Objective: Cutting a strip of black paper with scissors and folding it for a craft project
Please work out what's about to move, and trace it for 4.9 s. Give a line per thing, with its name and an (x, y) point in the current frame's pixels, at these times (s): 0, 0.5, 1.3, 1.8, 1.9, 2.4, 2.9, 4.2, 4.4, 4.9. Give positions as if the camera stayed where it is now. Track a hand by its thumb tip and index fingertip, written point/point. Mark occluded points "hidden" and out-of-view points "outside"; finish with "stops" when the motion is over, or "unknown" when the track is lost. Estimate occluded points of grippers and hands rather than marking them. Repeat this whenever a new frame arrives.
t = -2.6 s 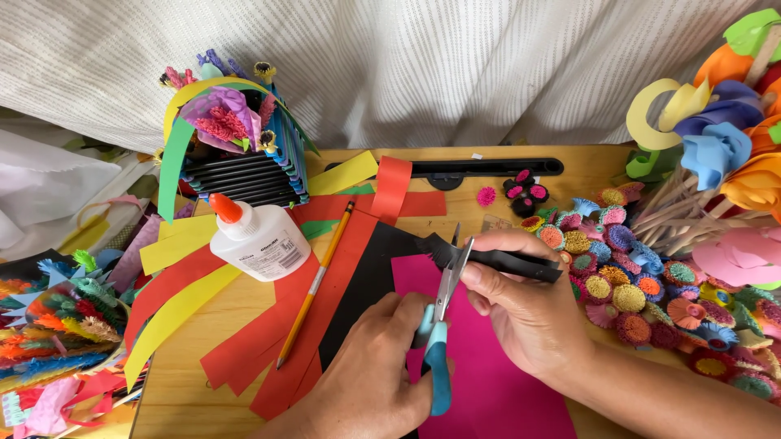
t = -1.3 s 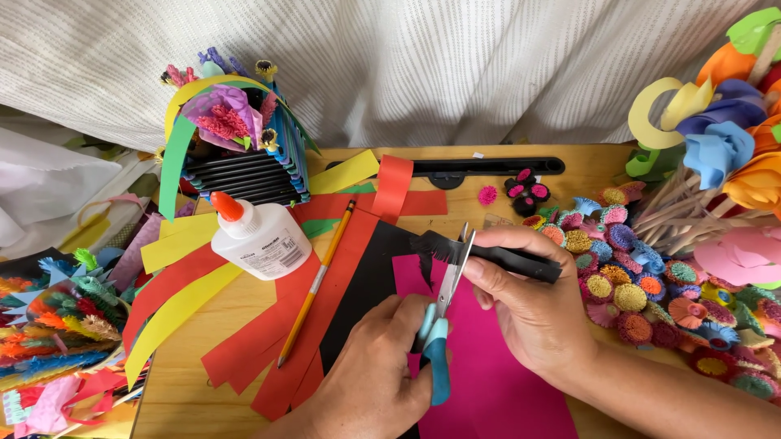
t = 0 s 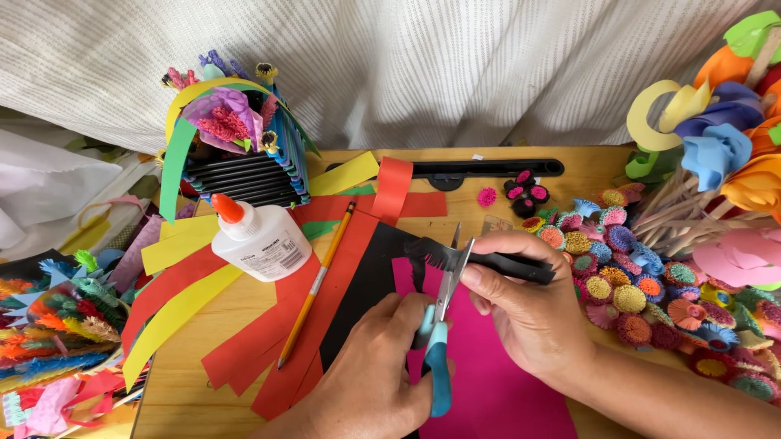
fringed black paper strip: (475, 259) (474, 258) (471, 254) (471, 255) (457, 257) (454, 256) (452, 255) (448, 255) stops

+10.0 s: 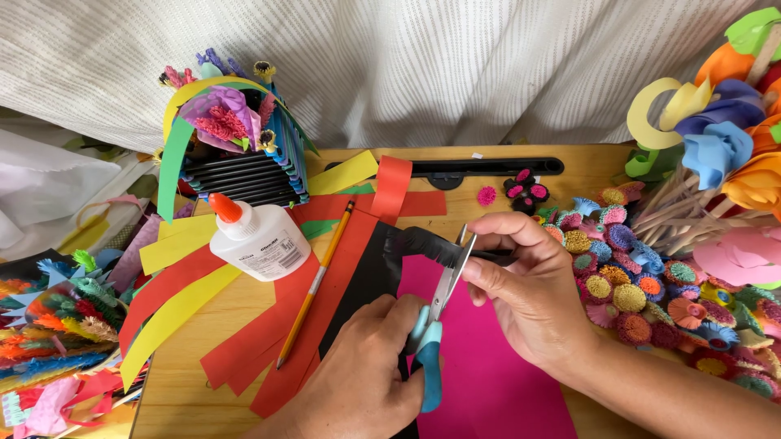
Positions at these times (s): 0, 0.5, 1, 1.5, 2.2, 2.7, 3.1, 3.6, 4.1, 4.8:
right hand: (468, 270)/(475, 232) (468, 268)/(478, 230) (468, 268)/(478, 231) (467, 268)/(479, 230) (469, 269)/(479, 248) stops

